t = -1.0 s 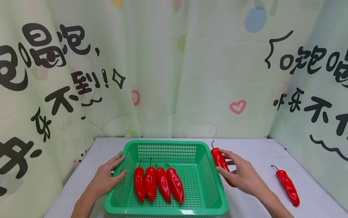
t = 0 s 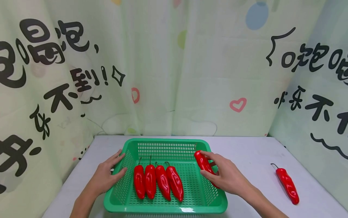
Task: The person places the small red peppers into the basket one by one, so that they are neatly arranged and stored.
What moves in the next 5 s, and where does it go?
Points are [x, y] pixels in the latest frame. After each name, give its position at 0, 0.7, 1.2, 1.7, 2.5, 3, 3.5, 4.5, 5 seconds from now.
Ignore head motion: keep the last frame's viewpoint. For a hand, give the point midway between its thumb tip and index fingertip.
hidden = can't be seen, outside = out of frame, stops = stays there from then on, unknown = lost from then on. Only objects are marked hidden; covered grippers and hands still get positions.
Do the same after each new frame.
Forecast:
small red pepper: [206, 168] [199, 169] [195, 172] [192, 174] [189, 178] [188, 183] stops
right hand: [203, 161] [197, 164] [193, 168] [190, 172] [188, 176] [187, 175] [188, 169] [195, 159] [200, 156]

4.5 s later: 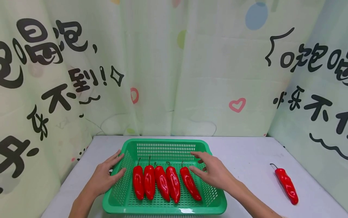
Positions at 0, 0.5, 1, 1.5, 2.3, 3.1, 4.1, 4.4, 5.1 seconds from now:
right hand: [194, 160] [199, 156] [204, 155] [209, 155] [221, 156] [232, 160] [251, 164] [255, 165] [264, 165]

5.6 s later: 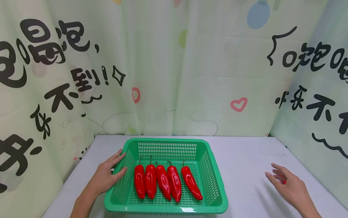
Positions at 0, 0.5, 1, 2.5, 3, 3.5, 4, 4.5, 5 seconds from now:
small red pepper: [284, 181] [284, 181] [284, 181] [287, 185] [286, 184] [281, 180] [273, 178] [267, 176] [261, 175]
right hand: [271, 166] [278, 169] [283, 172] [285, 178] [283, 176] [278, 171] [270, 168] [264, 166] [259, 164]

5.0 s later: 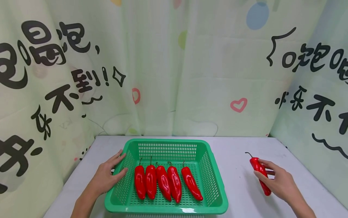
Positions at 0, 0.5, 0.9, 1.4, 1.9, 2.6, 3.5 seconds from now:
small red pepper: [260, 176] [254, 174] [247, 174] [240, 173] [232, 171] [221, 171] [207, 176]
right hand: [259, 165] [253, 164] [246, 164] [238, 164] [230, 162] [220, 161] [211, 161]

